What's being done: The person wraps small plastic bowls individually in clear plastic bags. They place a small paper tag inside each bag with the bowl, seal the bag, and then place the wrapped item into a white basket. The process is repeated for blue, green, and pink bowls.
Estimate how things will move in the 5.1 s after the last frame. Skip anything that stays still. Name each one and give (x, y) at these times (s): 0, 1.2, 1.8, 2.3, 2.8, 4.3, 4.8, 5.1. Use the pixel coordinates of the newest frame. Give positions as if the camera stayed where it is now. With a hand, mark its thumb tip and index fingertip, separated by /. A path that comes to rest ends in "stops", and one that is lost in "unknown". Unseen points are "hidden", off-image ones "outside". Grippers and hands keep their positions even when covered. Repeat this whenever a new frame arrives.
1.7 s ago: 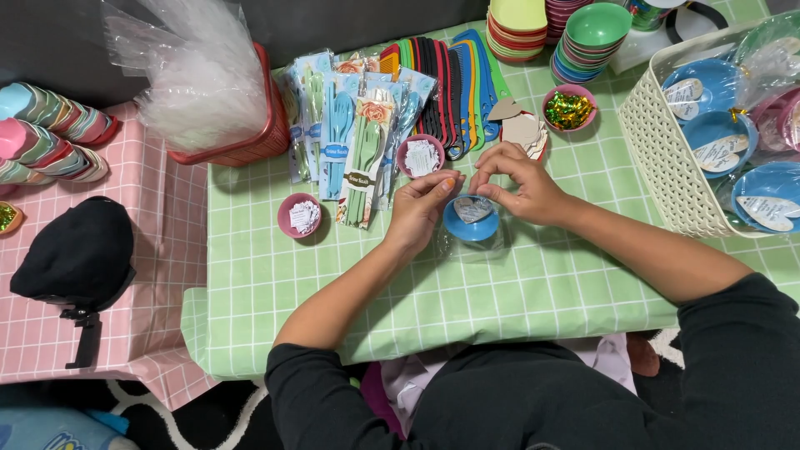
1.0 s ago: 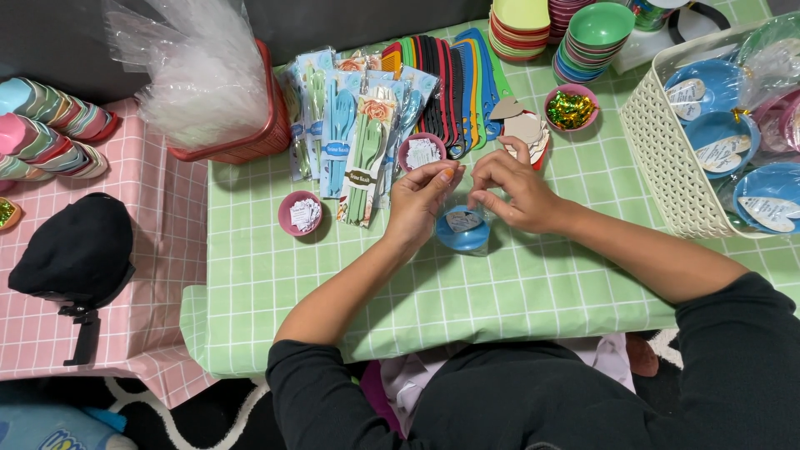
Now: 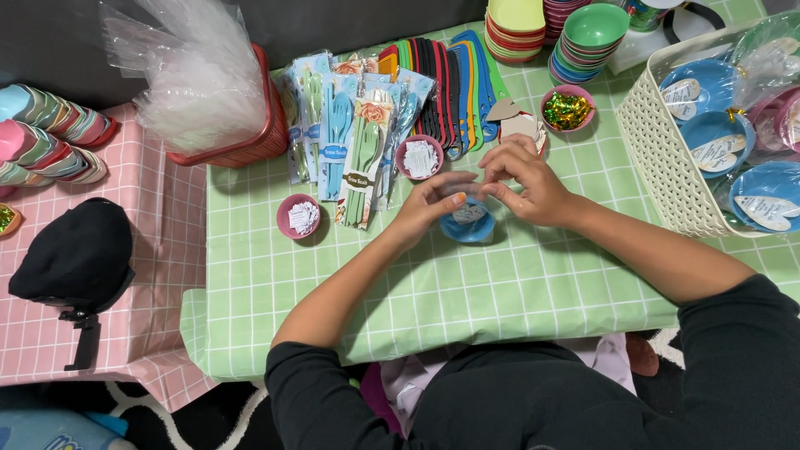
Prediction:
small blue bowl with heart tag in clear bag: (466, 220) (464, 211) (462, 220) (463, 225) (463, 225) (481, 242) (483, 222) (477, 228)
left hand: (466, 197)/(474, 173) (443, 175)/(448, 169) (458, 186)/(461, 177) (464, 196)/(465, 185) (464, 197)/(464, 185) (450, 197)/(452, 198) (474, 206)/(460, 179) (473, 199)/(465, 194)
right hand: (481, 189)/(489, 182) (469, 191)/(461, 172) (469, 192)/(459, 190) (486, 167)/(478, 167) (489, 163)/(483, 181) (469, 210)/(468, 218) (487, 180)/(474, 189) (476, 184)/(469, 197)

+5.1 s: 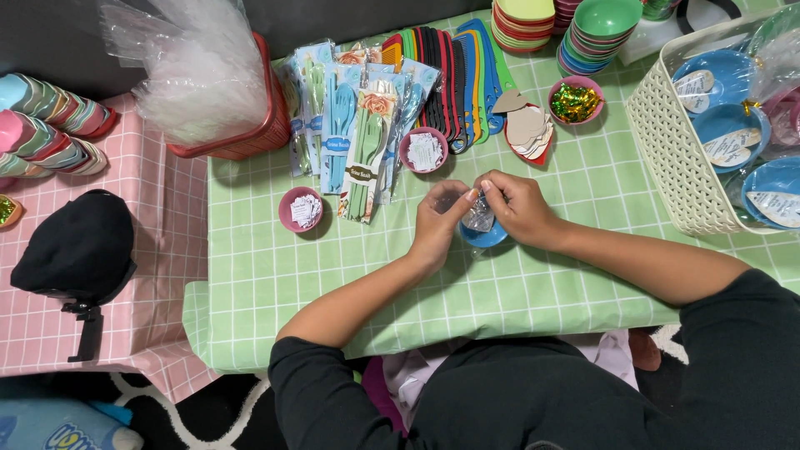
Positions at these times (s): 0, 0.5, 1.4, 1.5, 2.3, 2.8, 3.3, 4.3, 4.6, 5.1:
small blue bowl with heart tag in clear bag: (481, 222) (477, 231) (482, 222) (483, 221) (491, 217) (492, 218) (494, 221) (492, 218) (486, 211) (487, 244)
left hand: (478, 193)/(469, 188) (478, 197)/(475, 192) (470, 196)/(447, 167) (478, 198)/(469, 187) (470, 182)/(468, 182) (473, 183)/(476, 180) (479, 188)/(474, 181) (475, 188)/(462, 162) (490, 198)/(485, 151) (477, 223)/(482, 237)
right hand: (481, 178)/(474, 191) (487, 197)/(474, 202) (479, 190)/(488, 204) (480, 183)/(481, 198) (481, 178)/(488, 192) (479, 189)/(487, 196) (483, 186)/(488, 194) (483, 187)/(477, 195) (490, 182)/(466, 176) (477, 213)/(459, 213)

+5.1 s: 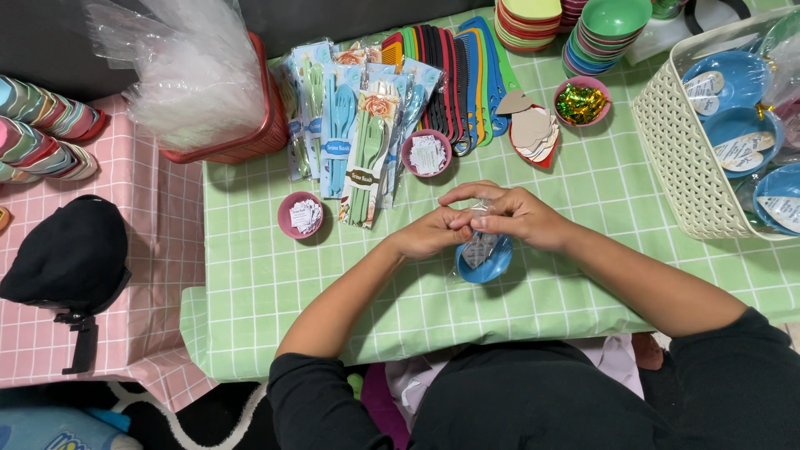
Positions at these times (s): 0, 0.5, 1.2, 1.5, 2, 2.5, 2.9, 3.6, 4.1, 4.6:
small blue bowl with heart tag in clear bag: (482, 254) (484, 263) (486, 243) (488, 235) (478, 235) (480, 237) (473, 220) (476, 206) (473, 200) (504, 195)
gold twist tie: hidden hidden hidden hidden hidden hidden hidden hidden (593, 87) (505, 129)
white woven plastic basket: (740, 130) (740, 130) (740, 130) (740, 130) (740, 130) (753, 115) (746, 113) stops
left hand: (472, 232)/(477, 245) (478, 250)/(479, 247) (477, 216)/(486, 213) (471, 216)/(481, 211) (464, 214)/(473, 209) (466, 214)/(474, 214) (459, 196)/(470, 195) (460, 183)/(475, 178) (457, 175)/(471, 171) (489, 171)/(497, 161)
right hand: (472, 224)/(453, 224) (459, 234)/(464, 234) (471, 191)/(472, 183) (536, 175)/(548, 174) (724, 226)/(741, 211) (696, 190)/(697, 193) (635, 199)/(618, 195) (588, 104)/(593, 92) (605, 89)/(595, 84) (516, 138)/(507, 127)

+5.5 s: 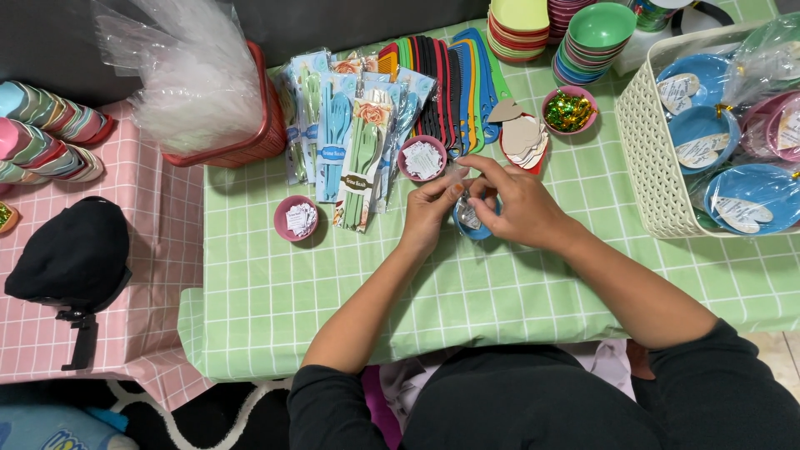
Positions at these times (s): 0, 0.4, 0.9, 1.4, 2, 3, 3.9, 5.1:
small blue bowl with heart tag in clear bag: (474, 215) (470, 216) (465, 229) (463, 215) (460, 212) (464, 212) (463, 219) (462, 213)
gold twist tie: (465, 186) (469, 190) (463, 201) (461, 184) (454, 193) (460, 189) (450, 194) (468, 193)
left hand: (465, 185)/(468, 172) (459, 186)/(451, 154) (473, 203)/(454, 148) (461, 186)/(464, 168) (458, 191)/(448, 175) (456, 189)/(454, 190) (455, 190)/(455, 193) (476, 202)/(465, 182)
right hand: (473, 202)/(461, 162) (473, 193)/(481, 174) (466, 213)/(460, 195) (468, 195)/(466, 187) (462, 197)/(463, 194) (465, 190)/(463, 183) (460, 196)/(457, 198) (473, 180)/(471, 173)

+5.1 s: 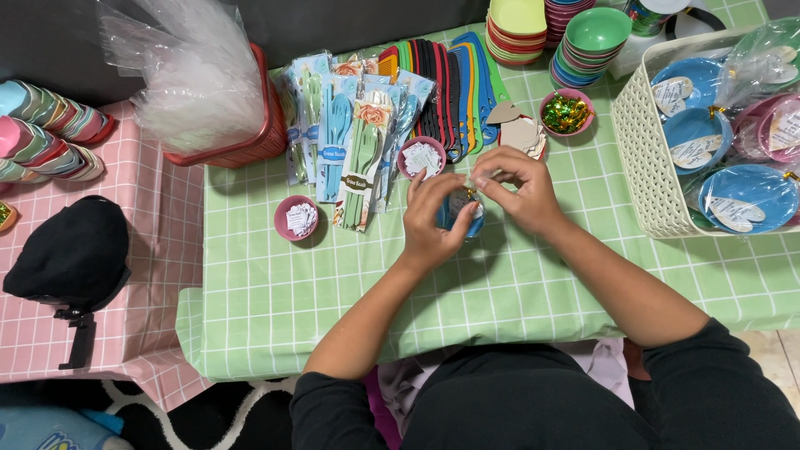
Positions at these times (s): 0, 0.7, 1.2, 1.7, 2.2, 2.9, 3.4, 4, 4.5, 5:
small blue bowl with heart tag in clear bag: (462, 212) (471, 218) (479, 215) (475, 219) (467, 218) (462, 217) (461, 219) (466, 225) (468, 223) (470, 219)
gold twist tie: (469, 193) (473, 195) (477, 198) (458, 193) (457, 191) (453, 192) (449, 193) (449, 199) (450, 203) (459, 193)
left hand: (477, 202)/(466, 182) (483, 199)/(473, 210) (479, 198)/(480, 191) (468, 193)/(468, 190) (459, 191)/(461, 188) (454, 186)/(450, 186) (448, 178)/(448, 178) (471, 198)/(468, 191) (476, 196)/(467, 199) (475, 196)/(468, 188)
right hand: (474, 180)/(472, 174) (473, 180)/(475, 182) (477, 174)/(470, 163) (494, 172)/(479, 169) (463, 190)/(465, 178) (460, 199)/(461, 194) (462, 203)/(463, 199) (468, 183)/(465, 167) (472, 176)/(477, 182) (479, 171)/(484, 174)

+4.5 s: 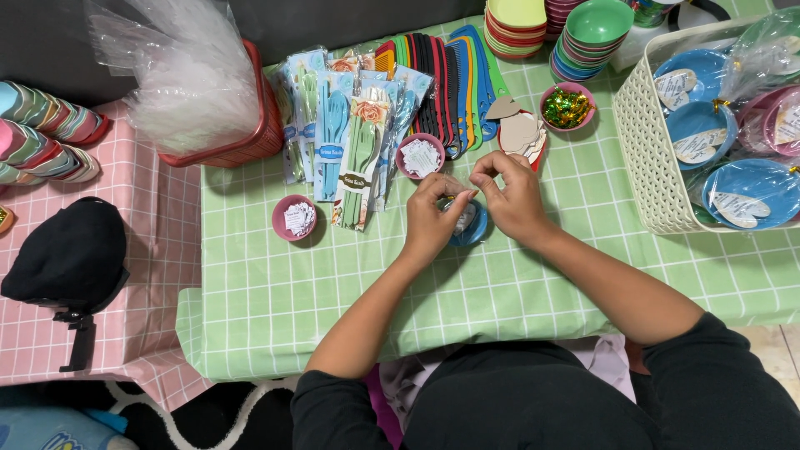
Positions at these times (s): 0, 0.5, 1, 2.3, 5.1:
small blue bowl with heart tag in clear bag: (466, 220) (468, 216) (467, 215) (467, 206) (775, 64)
gold twist tie: (448, 200) (457, 190) (459, 189) (466, 187) (770, 27)
left hand: (474, 193)/(465, 195) (473, 193)/(466, 185) (473, 201)/(463, 182) (462, 189)/(462, 185) (482, 243)/(483, 219)
right hand: (470, 172)/(475, 178) (477, 167)/(482, 170) (475, 170)/(472, 155) (470, 179)/(481, 155) unknown

